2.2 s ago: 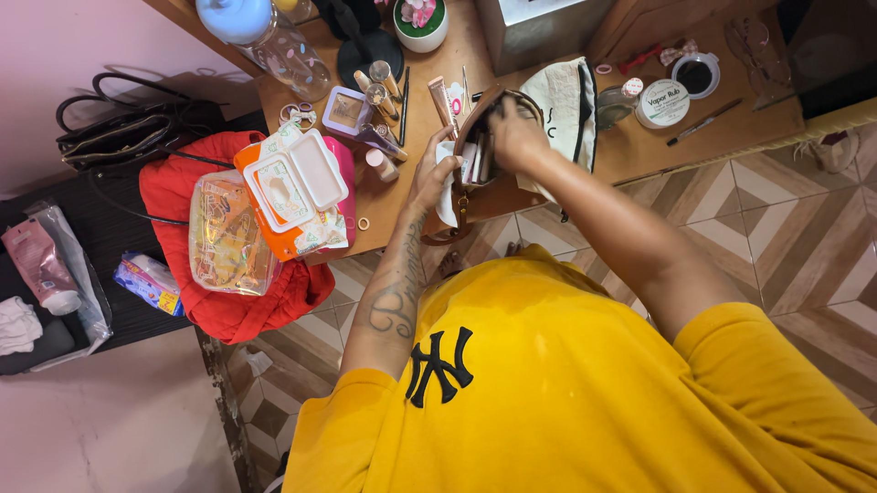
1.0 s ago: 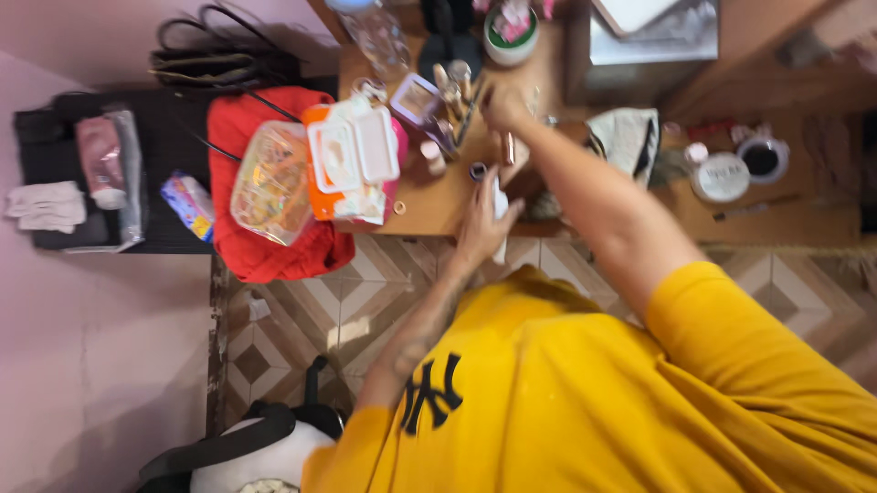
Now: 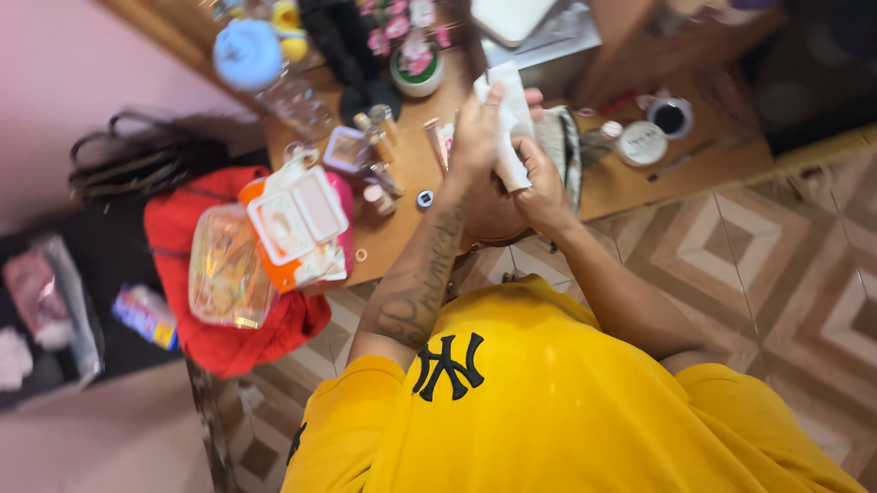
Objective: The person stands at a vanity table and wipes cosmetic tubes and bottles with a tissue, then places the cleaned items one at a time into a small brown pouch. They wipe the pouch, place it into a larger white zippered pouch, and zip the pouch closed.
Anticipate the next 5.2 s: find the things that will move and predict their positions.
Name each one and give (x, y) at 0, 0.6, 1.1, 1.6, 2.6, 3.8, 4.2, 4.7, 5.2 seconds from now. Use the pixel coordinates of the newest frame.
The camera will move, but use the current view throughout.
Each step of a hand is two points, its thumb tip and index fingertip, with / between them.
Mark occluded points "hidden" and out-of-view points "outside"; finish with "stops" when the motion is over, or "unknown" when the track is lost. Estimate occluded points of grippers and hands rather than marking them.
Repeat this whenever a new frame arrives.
white tissue: (508, 123) (588, 136) (566, 138) (556, 172) (535, 168) (534, 175) (537, 179) (520, 207) (519, 180)
dark eyebrow pencil with spoolie: (450, 115) (616, 73) (647, 109) (673, 106) (592, 143) (687, 99) (652, 107) (614, 137) (641, 149)
left hand: (491, 84)/(511, 73) (590, 113)/(601, 125) (588, 148)/(573, 143) (569, 162)/(563, 147) (512, 151)/(530, 125) (556, 158)/(554, 144) (565, 158)/(562, 143) (541, 161)/(548, 156) (555, 183)/(521, 144)
right hand: (497, 163)/(495, 160) (565, 171)/(559, 161) (584, 122)/(585, 123) (666, 81)/(643, 86) (555, 143)/(546, 142) (678, 83)/(647, 97) (621, 96)/(603, 115) (595, 121)/(576, 148) (636, 129)/(616, 150)

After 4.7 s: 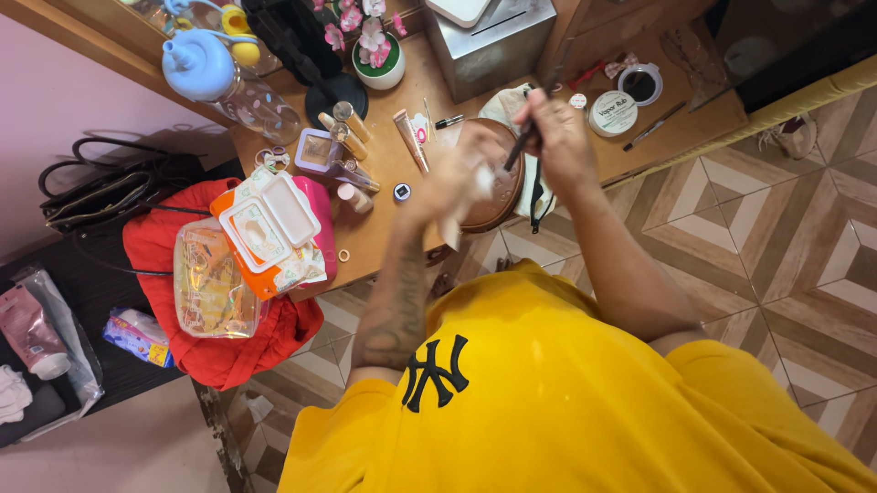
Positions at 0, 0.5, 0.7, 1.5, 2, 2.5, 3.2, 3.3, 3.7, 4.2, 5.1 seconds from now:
white tissue: (473, 189) (472, 161) (447, 203) (421, 196) (422, 196) (424, 247) (453, 131) (429, 96) (489, 116) (481, 108) (422, 130)
brown leather pouch: (489, 175) (489, 175) (476, 153) (440, 153) (436, 153) (460, 171) stops
dark eyebrow pencil with spoolie: (536, 110) (580, 119) (545, 167) (468, 157) hidden hidden hidden hidden hidden hidden hidden
rose-gold cosmetic tube: (411, 142) (411, 142) (411, 142) (411, 142) (411, 142) (393, 128) (443, 142) (460, 146) (462, 109) (467, 115) (477, 129)
left hand: (488, 140)/(496, 134) (507, 161)/(470, 123) (516, 202)/(472, 144) (431, 170)/(427, 143) (437, 177)/(426, 146) (408, 235)/(410, 222) (462, 129)/(457, 107) (433, 88)/(425, 66) (490, 110)/(502, 107) (507, 132)/(486, 101) (431, 113)/(444, 121)
right hand: (537, 93)/(523, 122) (585, 97)/(567, 121) (539, 150)/(527, 165) (463, 153)/(470, 136) (477, 131)/(474, 107) (404, 139)/(408, 123) (466, 160)/(449, 154) (487, 163)/(470, 156) (502, 150)/(494, 156) (498, 148)/(483, 148) (522, 114)/(514, 85)

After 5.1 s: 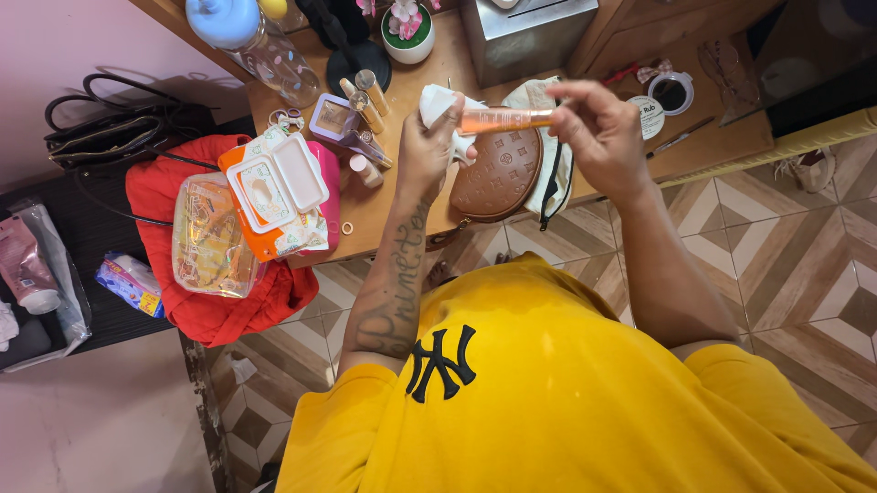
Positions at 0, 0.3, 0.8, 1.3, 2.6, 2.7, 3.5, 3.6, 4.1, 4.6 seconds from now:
white tissue: (445, 115) (447, 117) (517, 158) (435, 152) (382, 160) (416, 156) (434, 167) (437, 166) (442, 161) (451, 160)
rose-gold cosmetic tube: (507, 119) (508, 120) (560, 76) (452, 190) (409, 173) (419, 176) (412, 135) (435, 133) (448, 134) (456, 143)
left hand: (457, 99)/(468, 109) (460, 101)/(467, 109) (526, 172)/(515, 131) (441, 155)/(432, 146) (331, 153)/(385, 121) (386, 143)/(427, 135) (444, 158)/(437, 150) (445, 168)/(434, 155) stops
right hand: (550, 112)/(547, 82) (541, 127)/(544, 91) (539, 91)/(526, 81) (451, 208)/(455, 195) (436, 179)/(423, 200) (436, 184)/(429, 199) (469, 131)/(471, 139) (454, 100)/(461, 105) (450, 107)/(451, 96) (459, 134)/(456, 119)

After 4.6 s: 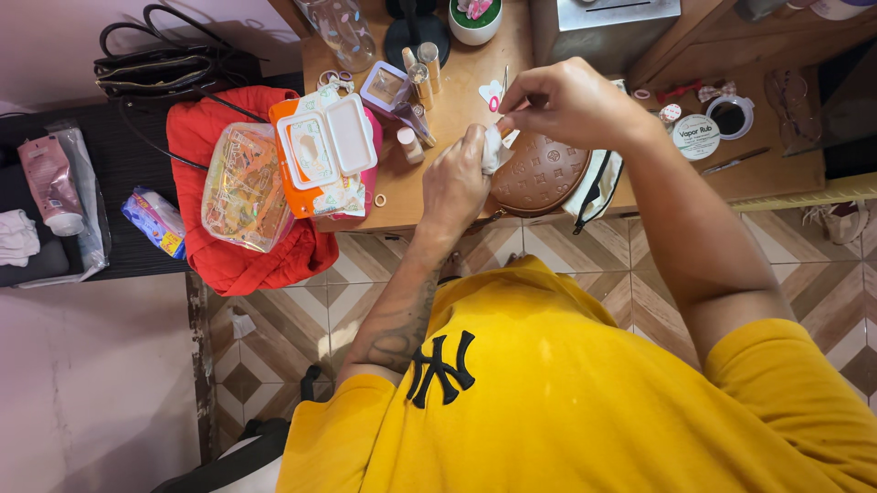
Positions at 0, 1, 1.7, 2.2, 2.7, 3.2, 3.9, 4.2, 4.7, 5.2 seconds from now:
white tissue: (495, 148) (491, 153) (495, 156) (496, 168) (501, 184) (464, 234) (547, 202) (558, 201) (504, 198) (490, 203)
brown leather pouch: (540, 167) (540, 167) (540, 167) (540, 167) (540, 167) (540, 167) (540, 167) (579, 164) (544, 151) (533, 149)
rose-gold cosmetic tube: (506, 130) (505, 133) (512, 129) (511, 141) (507, 151) (463, 128) (455, 120) stops
left hand: (487, 150)/(481, 143) (489, 158)/(485, 142) (488, 162)/(488, 142) (490, 176)/(488, 163) (503, 186)/(492, 177) (464, 234)/(449, 218) (559, 233)/(550, 178) (556, 224)/(572, 178) (519, 203)/(517, 159) (506, 197)/(501, 164)
right hand: (509, 122)/(509, 106) (510, 127)/(500, 99) (531, 105)/(527, 85) (519, 134)/(510, 121) (514, 132)/(512, 131) (485, 89)/(486, 91) (611, 166)/(609, 156) (581, 233)/(601, 204) (527, 219)/(577, 169) (508, 213)/(555, 173)

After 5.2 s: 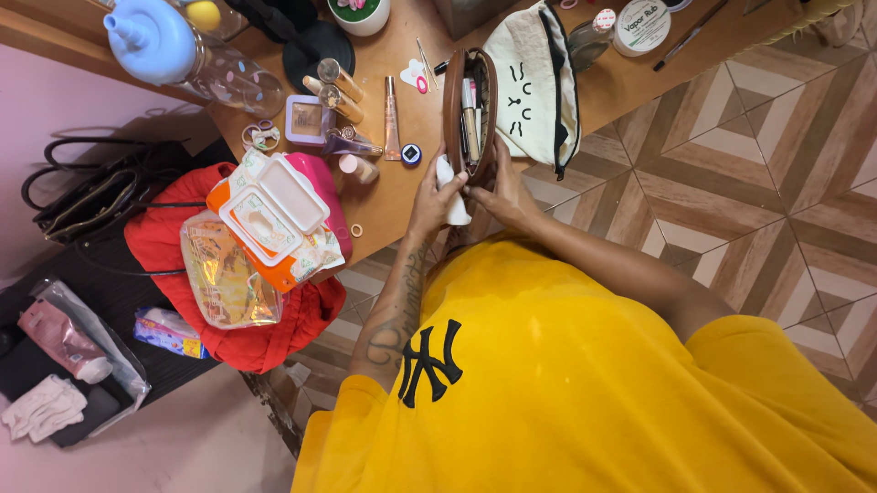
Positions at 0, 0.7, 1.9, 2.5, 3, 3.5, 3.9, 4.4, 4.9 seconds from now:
white tissue: (451, 189) (457, 204) (419, 162) (436, 177) (449, 169) (432, 169) (443, 175) (442, 85) (442, 97)
brown leather pouch: (470, 118) (467, 117) (441, 118) (441, 130) (454, 122) (443, 103) (442, 97) (445, 145) (445, 145)
small clear tube with black cap: (441, 67) (441, 67) (441, 67) (441, 67) (441, 67) (441, 67) (438, 67) (462, 105) (456, 109)
left hand: (463, 178)/(446, 146) (470, 196)/(461, 192) (426, 159)/(401, 121) (447, 176)/(418, 136) (458, 168)/(435, 125) (439, 169)/(419, 131) (452, 181)/(432, 141) (450, 85)/(418, 44) (448, 93)/(431, 49)
right hand: (471, 192)/(500, 133) (487, 187)/(501, 119) (492, 133)/(477, 75) (484, 171)/(522, 105) (481, 198)/(500, 148) (493, 126)/(488, 112) (439, 64)/(441, 53) (454, 103)/(445, 104) (451, 109)/(443, 111)

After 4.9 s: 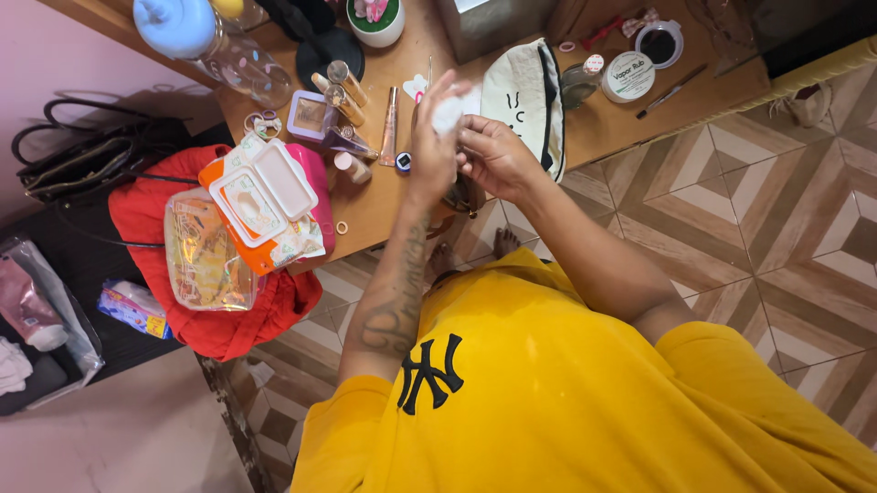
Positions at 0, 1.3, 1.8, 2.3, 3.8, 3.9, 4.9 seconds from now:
white tissue: (449, 115) (485, 133) (360, 108) (417, 164) (463, 225) (466, 224) (469, 220)
brown leather pouch: (465, 178) (465, 178) (465, 178) (425, 160) (469, 159) stops
small clear tube with black cap: (459, 130) hidden (464, 97) hidden hidden hidden hidden
left hand: (456, 112)/(446, 69) (487, 149)/(480, 101) (370, 109)/(346, 78) (427, 176)/(407, 153) (470, 235)/(440, 196) (472, 232)/(442, 196) (486, 210)/(443, 195)
right hand: (456, 128)/(448, 128) (479, 121)/(469, 101) (469, 101)/(478, 88) (442, 147)/(434, 136) (472, 220)/(487, 186) (473, 220)/(488, 186) (487, 224)/(501, 180)

